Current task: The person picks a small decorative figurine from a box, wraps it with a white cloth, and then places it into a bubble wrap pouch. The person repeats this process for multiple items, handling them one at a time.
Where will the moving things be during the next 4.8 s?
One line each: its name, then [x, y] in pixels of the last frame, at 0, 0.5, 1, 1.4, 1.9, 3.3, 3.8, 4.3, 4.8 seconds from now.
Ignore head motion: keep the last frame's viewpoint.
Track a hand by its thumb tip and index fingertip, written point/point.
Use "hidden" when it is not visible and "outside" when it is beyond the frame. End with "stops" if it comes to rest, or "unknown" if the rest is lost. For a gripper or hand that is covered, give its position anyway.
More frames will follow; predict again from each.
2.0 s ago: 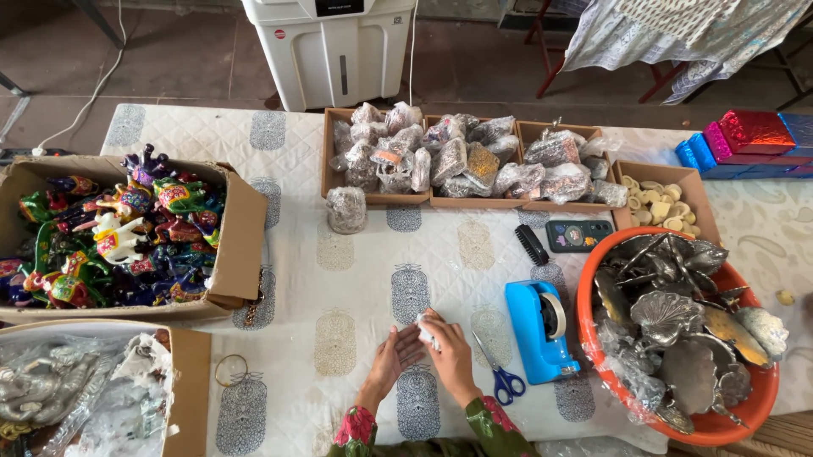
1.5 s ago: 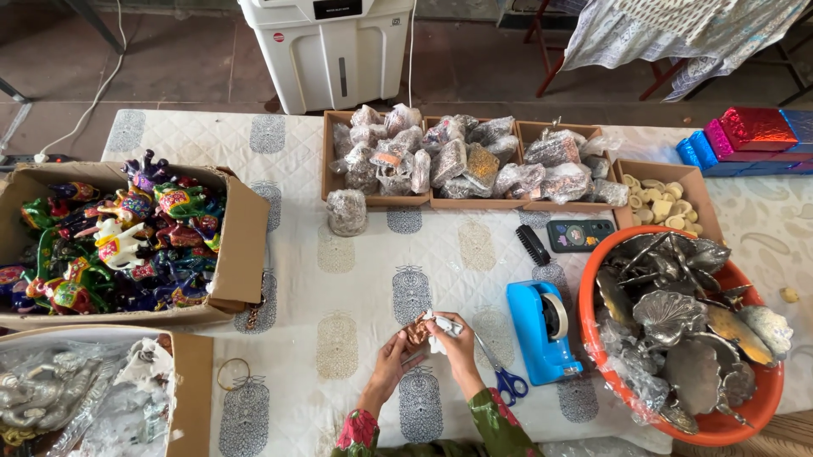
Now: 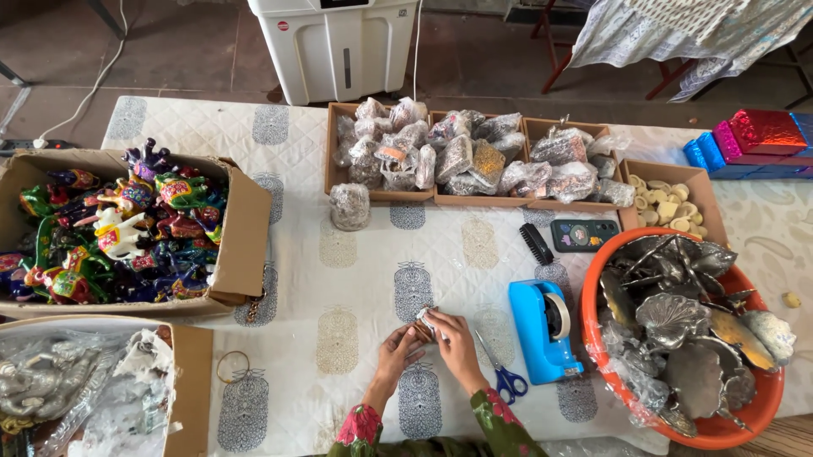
small copper-colored figurine: [423, 330] [426, 324] [424, 323] [424, 331] [429, 321] [431, 326] [419, 317] [416, 314] [412, 325]
small white cloth: [427, 319] [437, 305] [438, 312] [428, 320] [442, 338] [451, 340] [451, 346] [449, 340] [425, 313]
left hand: [410, 330]/[415, 325] [412, 332]/[416, 327] [410, 330]/[415, 325] [418, 334]/[417, 325] [418, 329]/[417, 324] [422, 329]/[419, 326] [416, 323]/[407, 315] [420, 340]/[403, 309] [420, 340]/[407, 315]
right hand: [437, 328]/[426, 312] [445, 311]/[436, 296] [452, 319]/[435, 305] [439, 334]/[429, 317] [446, 355]/[439, 346] [455, 354]/[448, 342] [459, 369]/[447, 343] [458, 366]/[446, 341] [435, 338]/[426, 314]

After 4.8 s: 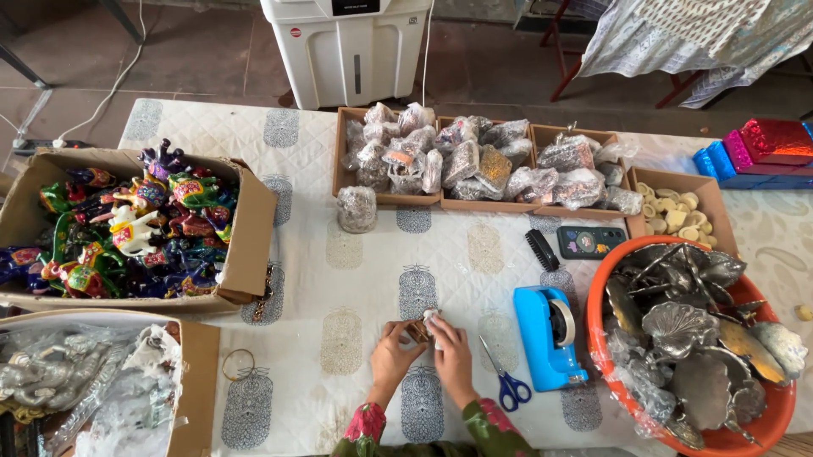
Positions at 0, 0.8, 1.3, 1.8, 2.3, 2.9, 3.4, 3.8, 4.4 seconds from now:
small white cloth: [432, 320] [440, 339] [438, 341] [437, 336] [439, 339] [437, 338] [444, 343] [453, 324] [444, 321]
left hand: [425, 346]/[413, 321] [427, 348]/[414, 323] [427, 346]/[415, 320] [455, 356]/[451, 343] [455, 352]/[450, 343] [455, 351]/[450, 343] [424, 328]/[416, 301] [412, 339]/[407, 326] [409, 335]/[406, 330]
right hand: [441, 345]/[432, 320] [444, 350]/[439, 337] [444, 361]/[435, 346] [440, 358]/[435, 341] [442, 361]/[437, 343] [441, 360]/[436, 343] [444, 362]/[439, 345] [457, 339]/[457, 314] [452, 336]/[445, 313]

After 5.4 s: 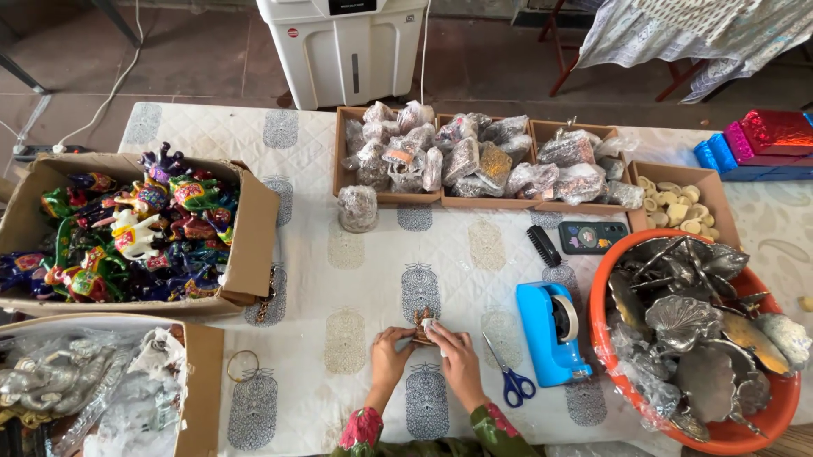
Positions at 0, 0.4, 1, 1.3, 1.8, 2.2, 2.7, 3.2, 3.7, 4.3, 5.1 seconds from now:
small white cloth: [429, 328] [438, 320] [425, 316] [427, 325] [431, 305] [431, 319] [451, 333] [450, 328] [440, 328] [446, 329] [444, 341]
left hand: [415, 345]/[413, 331] [414, 347]/[410, 335] [414, 345]/[411, 334] [413, 344]/[412, 333] [413, 347]/[412, 339] [413, 346]/[413, 339] [412, 321]/[417, 315] [428, 346]/[414, 318] [407, 333]/[406, 321] [407, 334]/[407, 320] [424, 340]/[416, 317]
right hand: [449, 353]/[429, 327] [446, 340]/[434, 318] [441, 323]/[420, 310] [445, 342]/[426, 324] [441, 318]/[431, 301] [446, 329]/[432, 318] [454, 339]/[448, 325] [454, 341]/[449, 326] [437, 329]/[433, 322] [440, 334]/[435, 325] [447, 345]/[439, 336]

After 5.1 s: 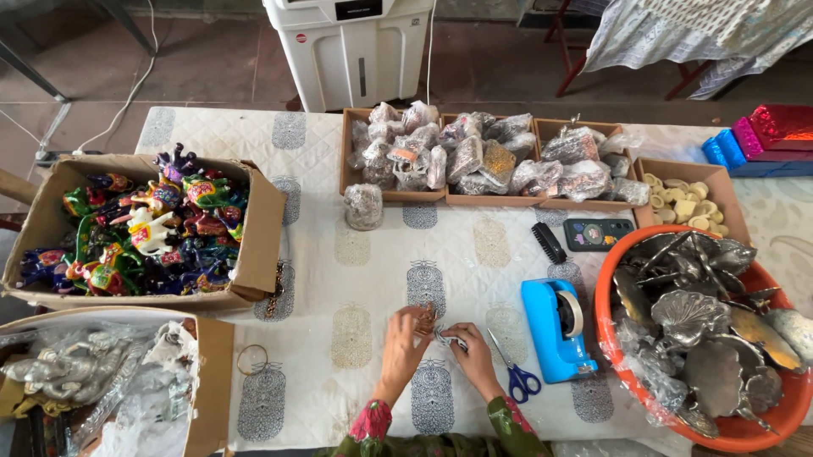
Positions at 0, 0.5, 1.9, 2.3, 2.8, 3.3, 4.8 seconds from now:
small copper-colored figurine: [426, 320] [423, 326] [428, 325] [428, 325] [429, 326] [430, 325] [443, 339]
small white cloth: [450, 339] [436, 321] [433, 306] [447, 318] [450, 316] [445, 308] [477, 343]
left hand: [429, 336]/[420, 313] [415, 337]/[412, 325] [415, 339]/[415, 327] [413, 336]/[414, 326] [415, 338]/[414, 327] [415, 341]/[415, 329] [454, 362]/[435, 323]
right hand: [453, 342]/[445, 334] [447, 336]/[433, 317] [449, 317]/[436, 302] [454, 331]/[443, 313] [450, 327]/[445, 314] [446, 314]/[439, 302] [475, 343]/[472, 336]

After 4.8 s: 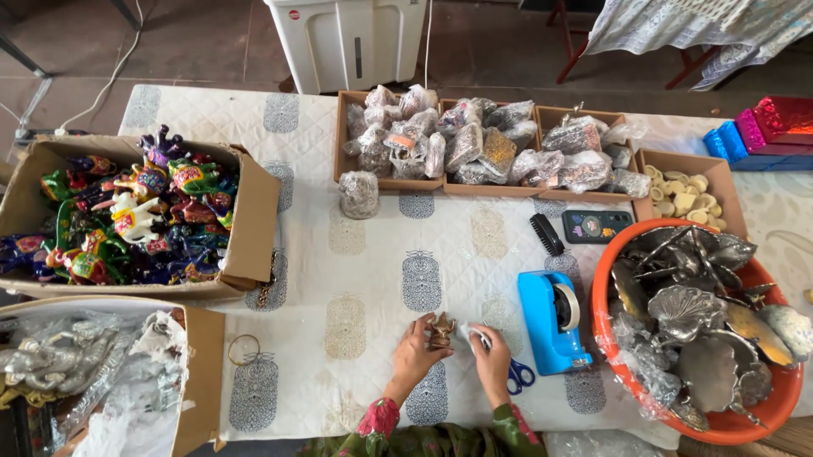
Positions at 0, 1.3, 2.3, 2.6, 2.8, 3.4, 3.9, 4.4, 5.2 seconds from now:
small copper-colored figurine: [440, 331] [439, 337] [426, 325] [423, 329] [424, 320] [427, 324] [429, 322] [429, 317] [423, 314]
small white cloth: [474, 335] [445, 321] [431, 312] [424, 312] [428, 297] [446, 332] [448, 330] [447, 329] [434, 298]
left hand: [450, 354]/[432, 315] [432, 346]/[428, 326] [417, 326]/[408, 306] [417, 330]/[411, 314] [416, 330]/[411, 315] [416, 325]/[412, 314] [432, 339]/[416, 319] [429, 331]/[420, 304] [424, 333]/[412, 310]
right hand: [471, 335]/[469, 328] [451, 324]/[438, 308] [437, 323]/[428, 307] [428, 314]/[415, 300] [427, 297]/[420, 287] [458, 353]/[442, 337] [453, 348]/[444, 335] [454, 344]/[445, 332] [449, 310]/[432, 291]

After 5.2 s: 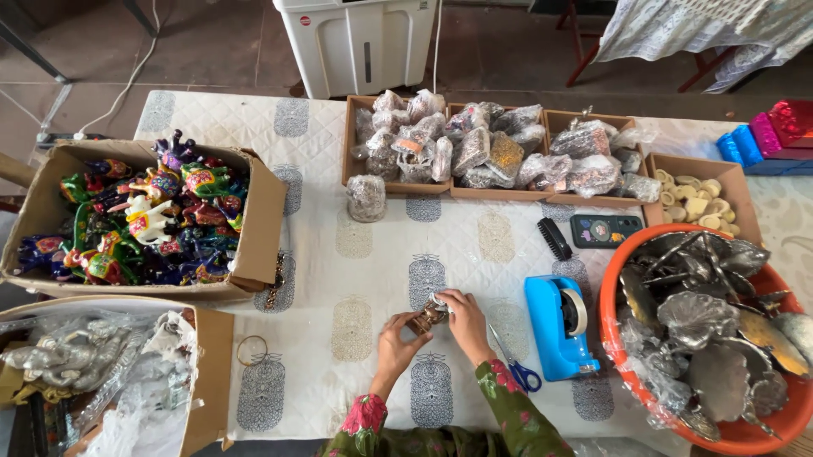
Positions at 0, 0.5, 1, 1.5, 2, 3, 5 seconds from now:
small copper-colored figurine: [427, 317] [417, 310] [436, 327] [437, 301] [409, 308] stops
small white cloth: [438, 301] [451, 328] [455, 330] [458, 324] [457, 326] [348, 363] hidden
left hand: [429, 336]/[417, 312] [420, 330]/[411, 304] [437, 338]/[425, 315] [435, 307]/[436, 294] [415, 324]/[402, 289] [343, 375]/[329, 360] [386, 415]/[390, 389]
right hand: [454, 313]/[437, 294] [462, 346]/[450, 324] [460, 335]/[453, 320] [461, 330]/[455, 317] [459, 332]/[454, 318] [356, 368]/[347, 353] [533, 388]/[525, 402]

